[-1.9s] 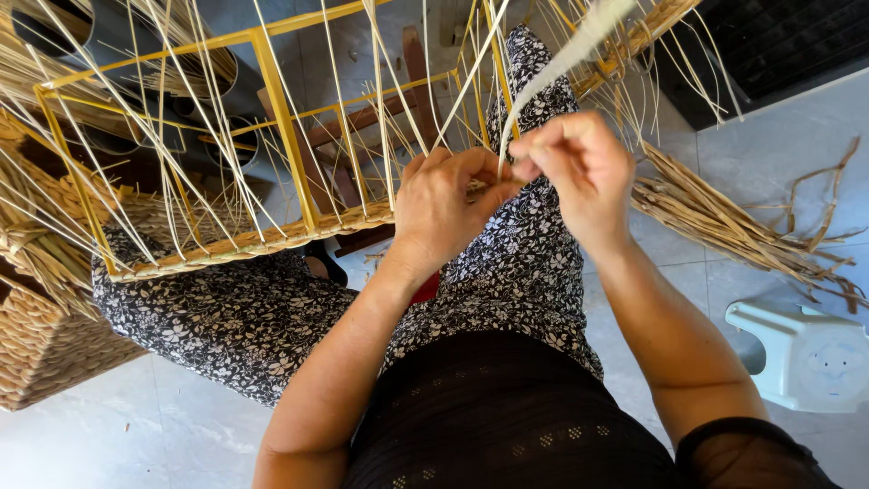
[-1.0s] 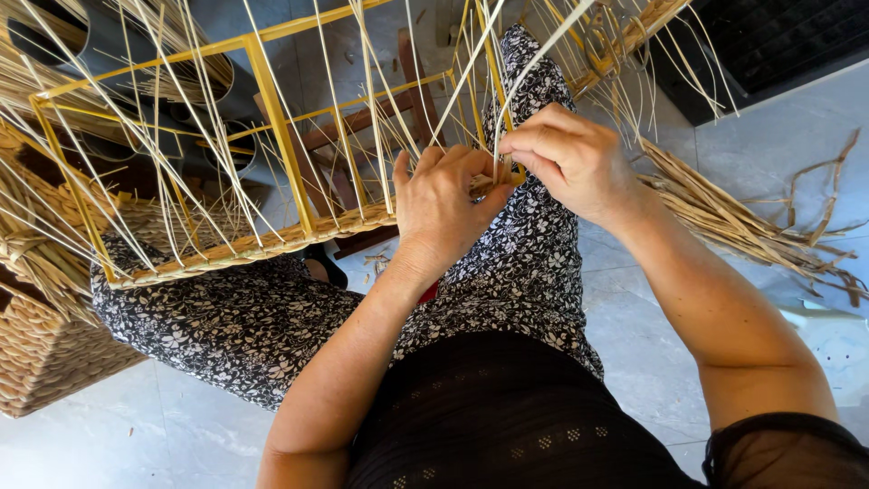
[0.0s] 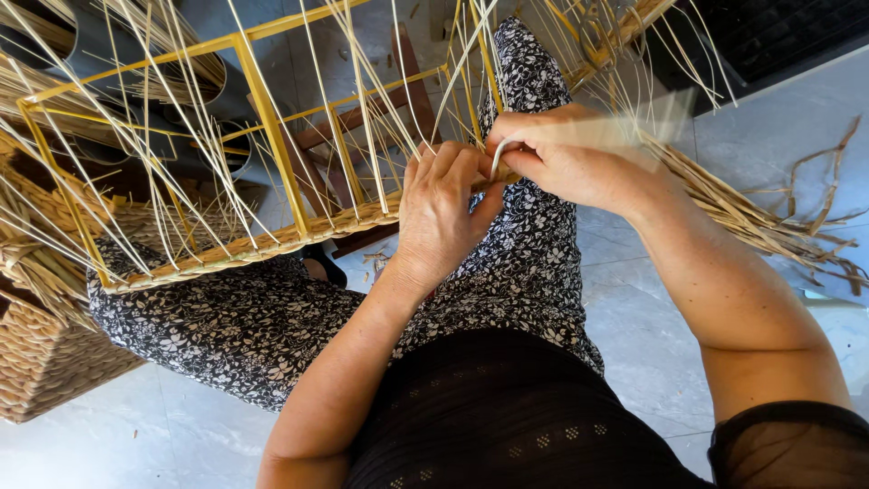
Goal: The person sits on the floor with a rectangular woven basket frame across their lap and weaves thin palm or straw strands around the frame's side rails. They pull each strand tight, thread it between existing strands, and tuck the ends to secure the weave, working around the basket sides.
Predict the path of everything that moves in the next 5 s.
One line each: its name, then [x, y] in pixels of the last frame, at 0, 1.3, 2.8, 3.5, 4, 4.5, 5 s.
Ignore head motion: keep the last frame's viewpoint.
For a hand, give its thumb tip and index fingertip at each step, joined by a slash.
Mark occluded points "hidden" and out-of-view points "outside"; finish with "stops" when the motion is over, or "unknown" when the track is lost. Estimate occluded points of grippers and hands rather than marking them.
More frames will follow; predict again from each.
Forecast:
pale flat straw strand: [577, 132] [512, 58] [592, 65] [603, 102] [593, 66] stops
right hand: [505, 159]/[501, 153] [557, 184]/[564, 179] [511, 160]/[516, 155] [519, 169]/[521, 175] [516, 168]/[511, 168] [513, 195]/[520, 191] [555, 186]/[555, 197]

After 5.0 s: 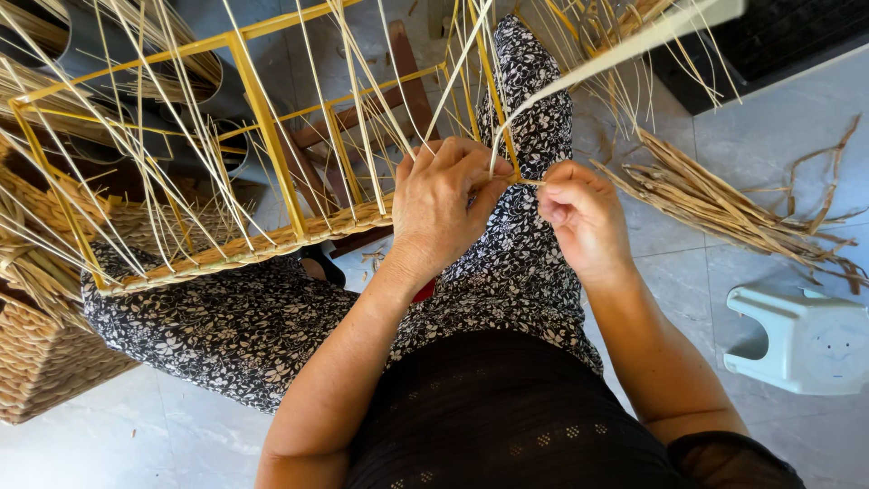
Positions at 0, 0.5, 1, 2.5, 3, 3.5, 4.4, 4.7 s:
yellow-framed woven basket: [278, 160] [276, 151] [284, 131] hidden [307, 146] [301, 119] [268, 175] [271, 165]
pale flat straw strand: [591, 68] [540, 98] [400, 42] hidden hidden hidden [487, 164] [518, 182]
bundle of tan dried stalks: [726, 208] [726, 208] [726, 208] [714, 203] [693, 247] [659, 276] outside outside
left hand: [505, 184]/[499, 176] [483, 185]/[470, 179] [435, 193]/[424, 188] unknown
right hand: [554, 186]/[554, 197] [489, 170]/[488, 180] [500, 169]/[478, 171] [654, 213]/[687, 165] [619, 213]/[620, 218] [593, 248]/[614, 248] outside outside

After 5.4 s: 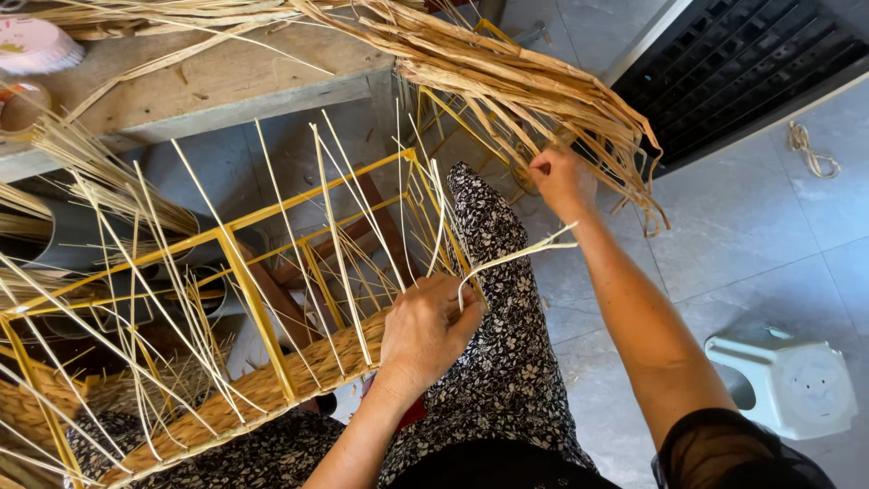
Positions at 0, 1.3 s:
yellow-framed woven basket: [258, 319] [278, 315]
pale flat straw strand: [513, 257] [575, 243]
metal scissors: [523, 163] [563, 136]
left hand: [476, 303]/[467, 309] [498, 295]/[486, 296]
right hand: [521, 152]/[527, 147] [583, 126]/[567, 138]

